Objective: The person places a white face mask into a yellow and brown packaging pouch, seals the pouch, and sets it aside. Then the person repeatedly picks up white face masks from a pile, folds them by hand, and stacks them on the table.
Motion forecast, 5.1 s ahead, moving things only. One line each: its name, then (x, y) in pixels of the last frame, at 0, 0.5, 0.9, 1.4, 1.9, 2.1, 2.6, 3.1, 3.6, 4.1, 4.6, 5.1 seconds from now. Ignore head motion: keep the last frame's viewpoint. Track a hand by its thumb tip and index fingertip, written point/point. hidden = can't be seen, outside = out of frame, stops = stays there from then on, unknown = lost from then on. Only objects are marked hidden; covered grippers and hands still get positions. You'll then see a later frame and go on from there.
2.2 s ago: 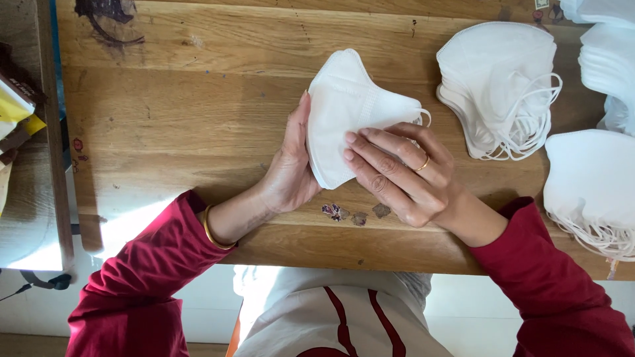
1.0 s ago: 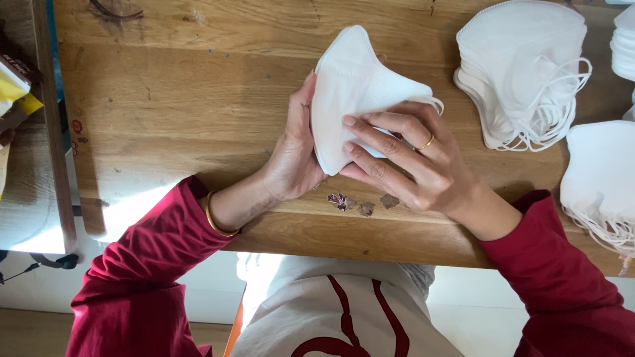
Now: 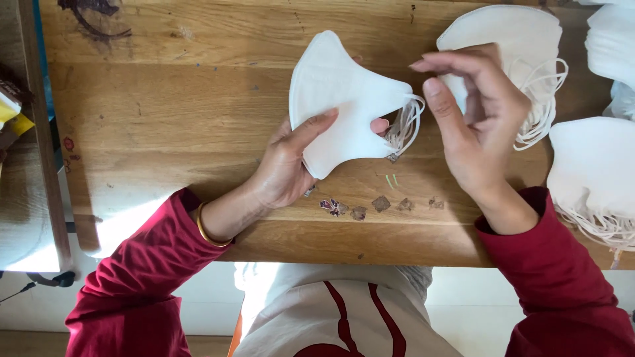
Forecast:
stack of white face masks: (339, 105) (325, 92) (340, 101) (352, 110) (346, 107) (345, 105) (346, 106) (333, 109) (328, 115) (332, 108) (337, 111) (342, 116)
white folded face mask: (504, 42) (504, 42) (504, 42) (504, 42) (513, 46) (511, 45) (523, 7) (394, 74) (356, 87) (342, 101) (338, 107) (341, 113)
left hand: (332, 113)/(346, 97) (325, 99)/(345, 71) (340, 106)/(356, 73) (350, 112)/(365, 76) (348, 109)/(363, 73) (345, 110)/(362, 76) (335, 99)/(367, 73) (290, 80)/(357, 66) (289, 86)/(354, 83) (289, 84)/(359, 85) (295, 91)/(352, 81) (302, 93)/(355, 85)
right hand: (423, 81)/(426, 60) (406, 113)/(418, 56) (518, 26)/(539, 1) (501, 59)/outside (502, 60)/outside (499, 60)/outside (561, 5)/outside (415, 103)/(419, 107) (354, 136)/(351, 143) (344, 158)/(335, 156) (316, 192)/(348, 105) (319, 177)/(347, 98)

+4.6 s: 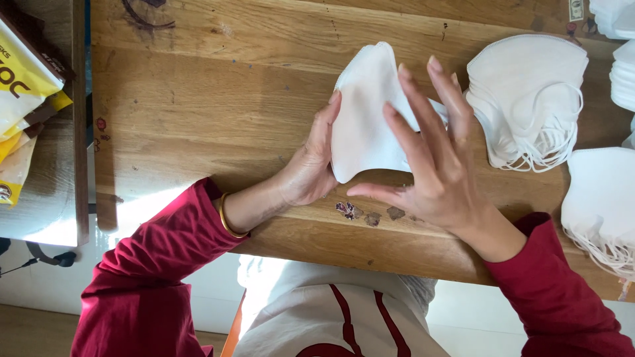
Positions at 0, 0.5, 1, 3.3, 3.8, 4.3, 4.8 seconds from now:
stack of white face masks: (369, 117) (372, 122) (375, 123) (376, 108) (375, 111) (369, 110) (357, 110)
white folded face mask: (372, 113) (373, 119) (376, 120) (384, 101) (383, 104) (377, 104) (362, 101)
white folded face mask: (528, 79) (528, 79) (528, 79) hidden hidden (418, 93) (353, 124)
left hand: (332, 94)/(382, 90) (337, 97)/(384, 95) (333, 98)/(386, 94) (357, 105)/(385, 97) (358, 109)/(385, 100) (341, 81)/(380, 91) (346, 81)/(384, 89)
right hand: (340, 193)/(385, 112) (343, 179)/(380, 106) (343, 178)/(380, 105) unknown

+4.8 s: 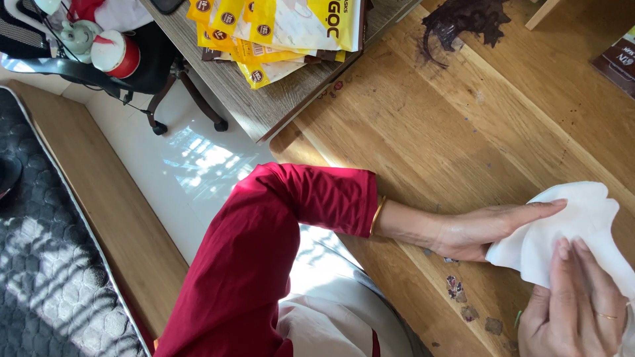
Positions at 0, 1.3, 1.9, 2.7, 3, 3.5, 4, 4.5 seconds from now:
stack of white face masks: (546, 228) (557, 239) (558, 246) (556, 252) (556, 252) (557, 252) (558, 255) (583, 253)
white folded face mask: (577, 243) (561, 239) (560, 245) (557, 251) (557, 251) (558, 251) (559, 253) (584, 251)
left hand: (564, 204)/(586, 233) (557, 202)/(573, 237) (560, 199)/(571, 240) (562, 206)/(576, 232) (565, 208)/(581, 241) (558, 209)/(578, 224) (566, 255)/(586, 261) (574, 258)/(597, 265)
right hand: (557, 263)/(561, 243) (534, 270)/(525, 250) (508, 269)/(577, 249) (495, 270)/(579, 241) (497, 267)/(580, 244) (494, 267)/(585, 240) (492, 269)/(583, 241) (607, 289)/outside

